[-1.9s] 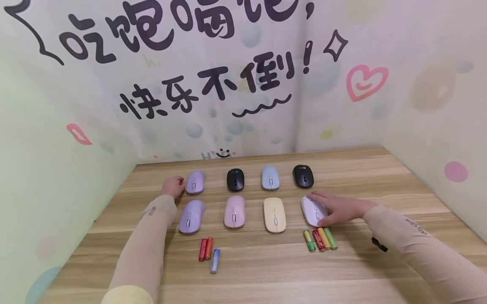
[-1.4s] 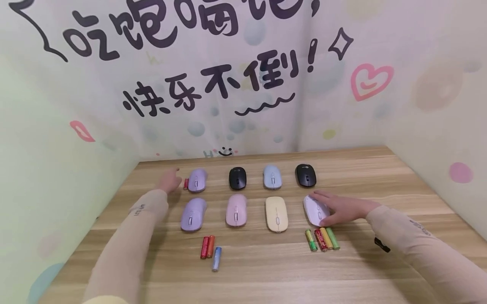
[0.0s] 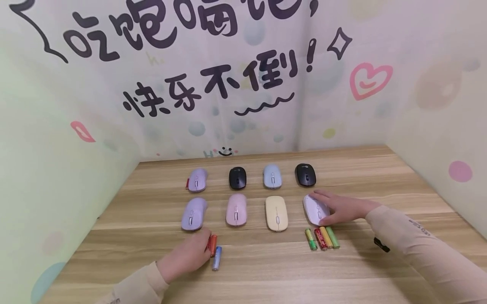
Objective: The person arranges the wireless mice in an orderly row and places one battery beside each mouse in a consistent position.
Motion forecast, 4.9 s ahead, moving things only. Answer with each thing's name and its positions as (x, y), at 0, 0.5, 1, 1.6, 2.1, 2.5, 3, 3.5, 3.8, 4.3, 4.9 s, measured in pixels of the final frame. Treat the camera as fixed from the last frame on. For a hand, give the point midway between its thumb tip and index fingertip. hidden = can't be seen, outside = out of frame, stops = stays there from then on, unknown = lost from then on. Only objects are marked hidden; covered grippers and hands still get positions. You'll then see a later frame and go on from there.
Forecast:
red battery: (209, 242) hidden hidden (176, 197) (180, 207) stops
left hand: (208, 245) (209, 246) (206, 240) (178, 203) (183, 209) (181, 204) (208, 225) (218, 244) (217, 245) (218, 244) (216, 180)

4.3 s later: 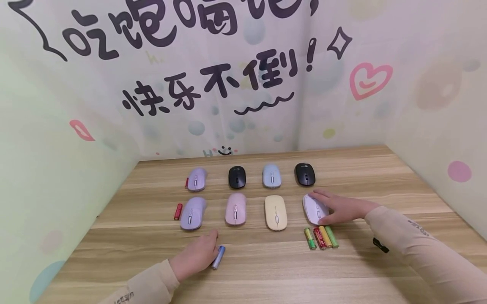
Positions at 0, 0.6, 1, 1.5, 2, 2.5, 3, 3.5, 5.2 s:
left hand: (217, 243) (215, 180) (220, 177) (221, 178) (222, 194) (221, 255) (226, 257) (222, 236) (248, 204)

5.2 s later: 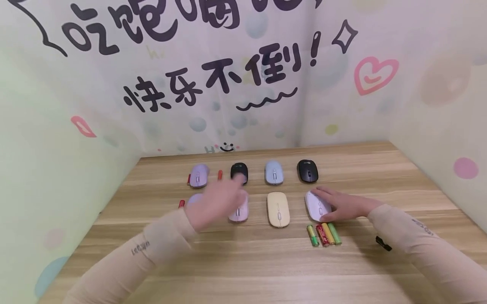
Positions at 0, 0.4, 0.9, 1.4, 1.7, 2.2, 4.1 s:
left hand: (251, 201) (304, 239) (312, 238) (312, 236) (312, 237) (282, 179) (265, 208)

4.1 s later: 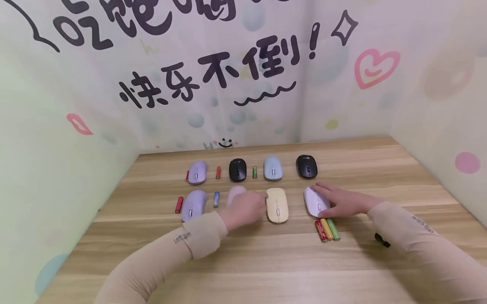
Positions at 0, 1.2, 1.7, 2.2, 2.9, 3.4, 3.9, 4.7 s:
red patterned battery: (321, 231) (318, 235) hidden hidden hidden (258, 202) stops
green battery: (333, 229) (333, 229) (333, 229) (333, 229) (333, 229) (333, 229) (321, 233) (308, 211)
left hand: (264, 204) (320, 233) (313, 232) (273, 191) (257, 205) (260, 194) (239, 192) (242, 193)

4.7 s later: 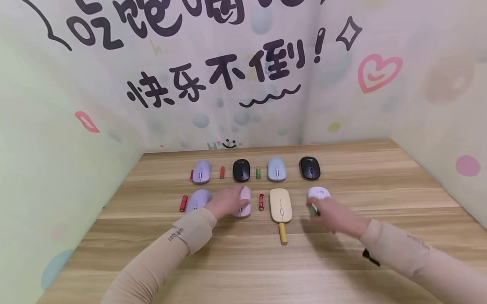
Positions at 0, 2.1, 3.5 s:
yellow battery: (283, 233) hidden (269, 195)
green battery: (314, 209) (291, 169) (291, 169)

